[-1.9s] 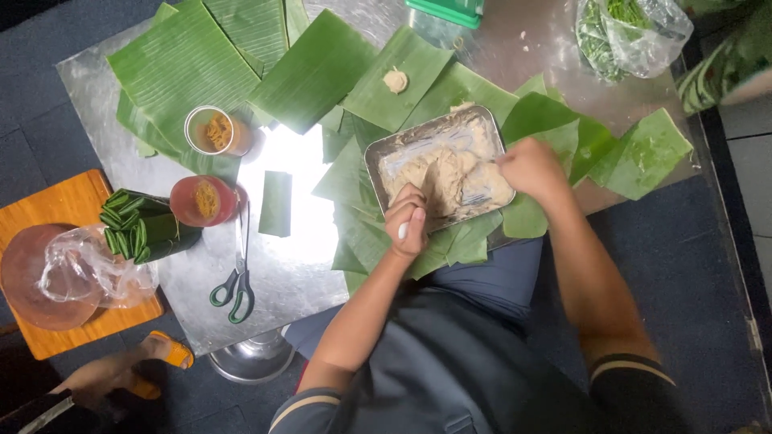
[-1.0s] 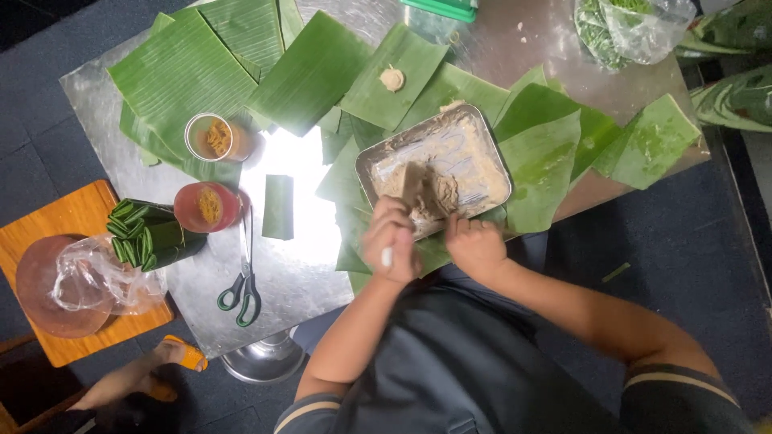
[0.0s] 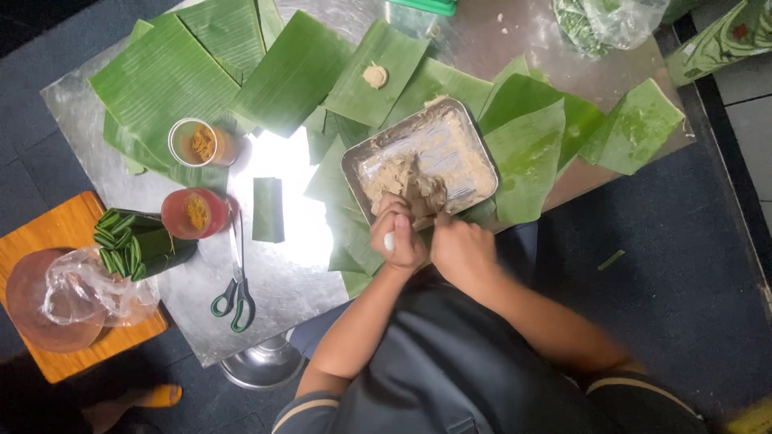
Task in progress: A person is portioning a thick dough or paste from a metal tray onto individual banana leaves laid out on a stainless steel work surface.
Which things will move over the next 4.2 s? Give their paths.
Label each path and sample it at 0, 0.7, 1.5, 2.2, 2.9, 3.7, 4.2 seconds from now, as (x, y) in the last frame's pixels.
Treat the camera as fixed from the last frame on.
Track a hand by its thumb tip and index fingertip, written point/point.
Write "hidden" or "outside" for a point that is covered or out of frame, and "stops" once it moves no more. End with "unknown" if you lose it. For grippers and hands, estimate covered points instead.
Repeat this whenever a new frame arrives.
white-handled spatula: (396, 211) (351, 186) (353, 189) (412, 229) (379, 209) (357, 220) (355, 218)
metal spoon: (434, 209) (449, 185) (412, 221) (464, 190) (442, 201) (460, 175) (450, 183)
left hand: (400, 214)/(414, 230) (332, 171)/(351, 189) (336, 175)/(354, 194) (426, 258)/(422, 268) (375, 215)/(391, 224) (347, 214)/(365, 230) (348, 206)/(363, 228)
right hand: (440, 235)/(446, 233) (470, 194)/(462, 202) (420, 243)/(418, 228) (488, 198)/(484, 200) (467, 223)/(455, 213) (487, 194)/(495, 199) (470, 177)/(469, 189)

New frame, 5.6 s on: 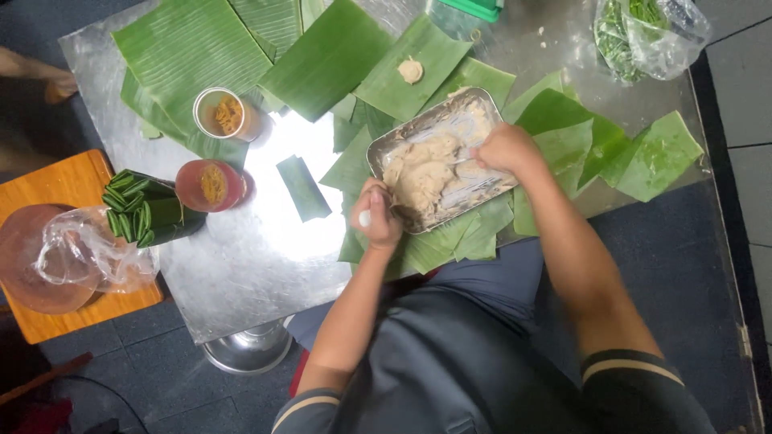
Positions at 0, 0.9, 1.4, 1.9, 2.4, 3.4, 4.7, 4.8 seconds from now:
metal tray of dough: (444, 160) (447, 163) (451, 161) (447, 154) (446, 158) (454, 159) (455, 146) (447, 152)
white-handled spatula: (381, 194) (372, 181) (387, 169) (377, 181) (414, 176) (384, 176) (406, 186) (389, 186)
metal spoon: (464, 159) (493, 157) (489, 161) (459, 163) (455, 154) (449, 184) (453, 186) (447, 193)
left hand: (373, 192)/(390, 210) (358, 166)/(377, 185) (392, 150)/(394, 180) (385, 167)/(391, 192) (422, 167)/(422, 191) (385, 159)/(394, 187) (414, 189)/(416, 213) (392, 186)/(393, 209)
right hand: (477, 166)/(482, 165) (503, 160)/(516, 169) (504, 163)/(508, 168) (462, 170)/(470, 174) (453, 157)/(475, 155) (452, 187)/(471, 185) (455, 193)/(468, 201) (453, 199)/(466, 210)

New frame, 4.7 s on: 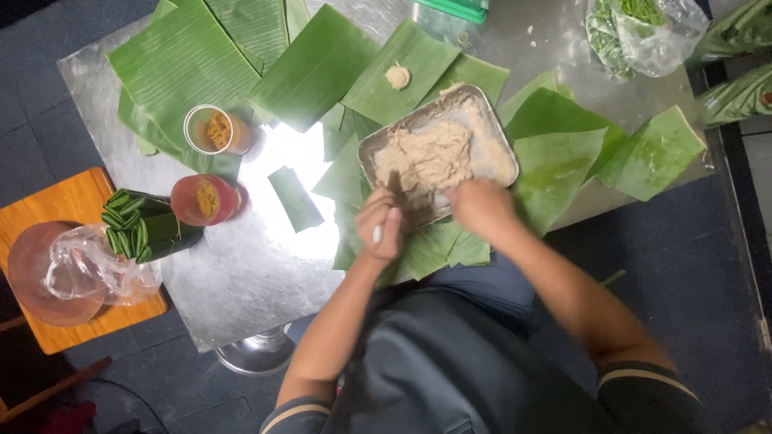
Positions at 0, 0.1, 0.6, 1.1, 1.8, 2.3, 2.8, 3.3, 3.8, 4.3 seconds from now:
metal tray of dough: (439, 158) (431, 164) (413, 171) (412, 175) (413, 174) (412, 169) (412, 168) (413, 163) (406, 155) (409, 162)
white-handled spatula: (388, 203) (372, 203) (354, 206) (352, 207) (340, 211) (334, 207) (345, 210) (340, 182) (334, 185) (334, 200)
metal spoon: (443, 195) (436, 203) (411, 161) (397, 156) (426, 197) (404, 194) (458, 146) (425, 143) (431, 123) (460, 154)
left hand: (394, 206)/(400, 228) (374, 203)/(378, 225) (352, 203)/(361, 226) (354, 206)/(362, 229) (328, 206)/(347, 222) (321, 200)/(344, 216) (345, 206)/(362, 224) (342, 174)/(351, 200) (340, 180)/(353, 204) (329, 187)/(343, 211)
right hand: (444, 203)/(459, 210) (441, 209)/(456, 219) (412, 170)/(439, 164) (394, 158)/(415, 154) (426, 206)/(438, 204) (407, 197)/(422, 197) (466, 143)/(488, 147) (432, 146)/(450, 144) (434, 134)/(461, 134) (469, 154)/(492, 153)

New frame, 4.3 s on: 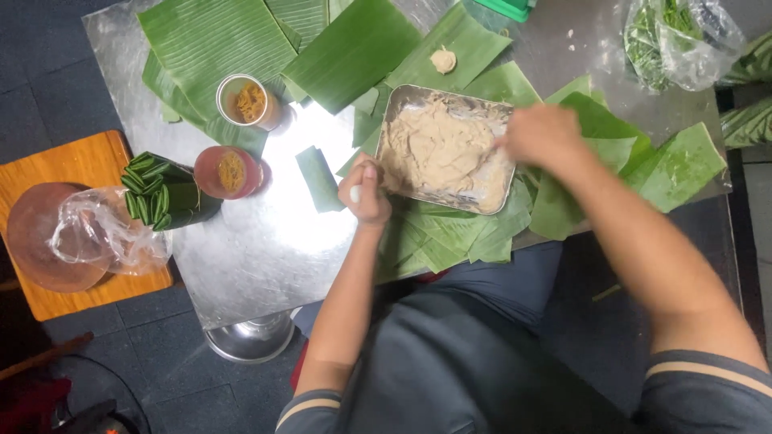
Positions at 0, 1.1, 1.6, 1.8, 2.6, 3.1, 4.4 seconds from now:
white-handled spatula: (373, 178) (363, 191) (361, 191) (364, 189) stops
metal spoon: (492, 149) (483, 145) (447, 180) (436, 197) (491, 166) (490, 165) (437, 165)
right hand: (502, 149)/(524, 151) (511, 168)/(514, 170) (447, 192)/(449, 188) (436, 224)/(437, 217) (502, 169)/(512, 171) (497, 169)/(513, 170) (442, 170)/(457, 172)

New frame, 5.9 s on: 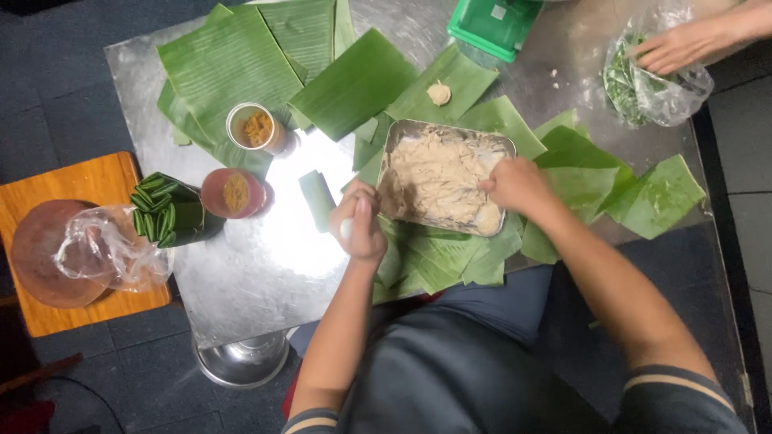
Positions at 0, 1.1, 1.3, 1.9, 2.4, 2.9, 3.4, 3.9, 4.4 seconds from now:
white-handled spatula: (372, 205) (392, 227) (365, 203) (366, 149) (372, 148) (365, 152) (372, 160) (380, 171) (382, 166)
metal spoon: (476, 187) (399, 148) (397, 152) (425, 200) (411, 213) (427, 198) (454, 188) (473, 196) (436, 186)
left hand: (362, 197)/(378, 221) (419, 256)/(412, 271) (370, 231)/(376, 241) (374, 129)/(376, 156) (379, 127)/(377, 153) (369, 132)/(370, 157) (374, 146)/(377, 172) (384, 158)/(385, 183) (381, 150)/(390, 175)
right hand: (482, 191)/(490, 194) (416, 139)/(431, 138) (408, 147)/(425, 147) (420, 212)/(424, 220) (410, 232)/(413, 236) (433, 212)/(439, 215) (469, 198)/(478, 206) (481, 200)/(483, 210) (443, 196)/(445, 199)

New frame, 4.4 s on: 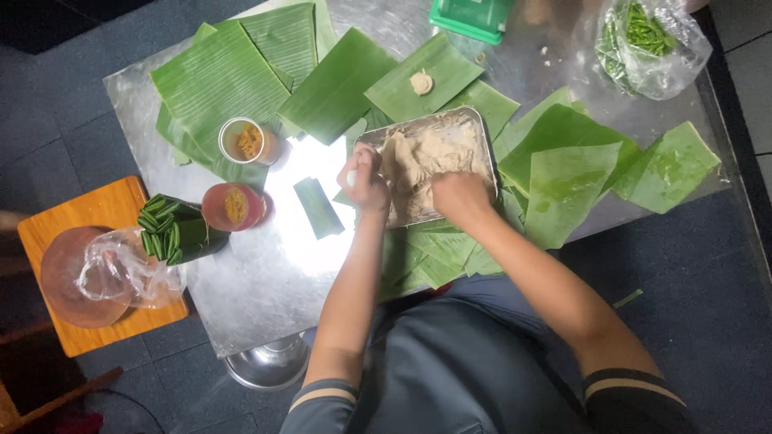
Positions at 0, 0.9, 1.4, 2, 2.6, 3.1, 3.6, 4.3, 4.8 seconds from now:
metal tray of dough: (427, 168) (418, 180) (418, 187) stops
white-handled spatula: (368, 169) (413, 235) (368, 215) (371, 203) (376, 221) (358, 226) (360, 225) (349, 228) (385, 226)
metal spoon: (431, 182) (433, 170) (448, 193) (462, 160) (472, 189) (449, 206) (462, 214) (426, 239) (452, 185)
left hand: (366, 153)/(378, 176) (434, 269)/(426, 282) (364, 237)/(375, 247) (370, 202)/(379, 219) (362, 231)/(375, 246) (351, 227)/(368, 241) (356, 218)/(372, 233) (332, 218)/(349, 234) (387, 236)/(396, 255)
right hand: (438, 192)/(442, 194) (434, 168)/(439, 171) (453, 194)/(455, 203) (470, 164)/(483, 163) (489, 201)/(496, 203) (458, 226)/(460, 232) (478, 234)/(483, 238) (430, 258)/(437, 264) (452, 188)/(462, 187)

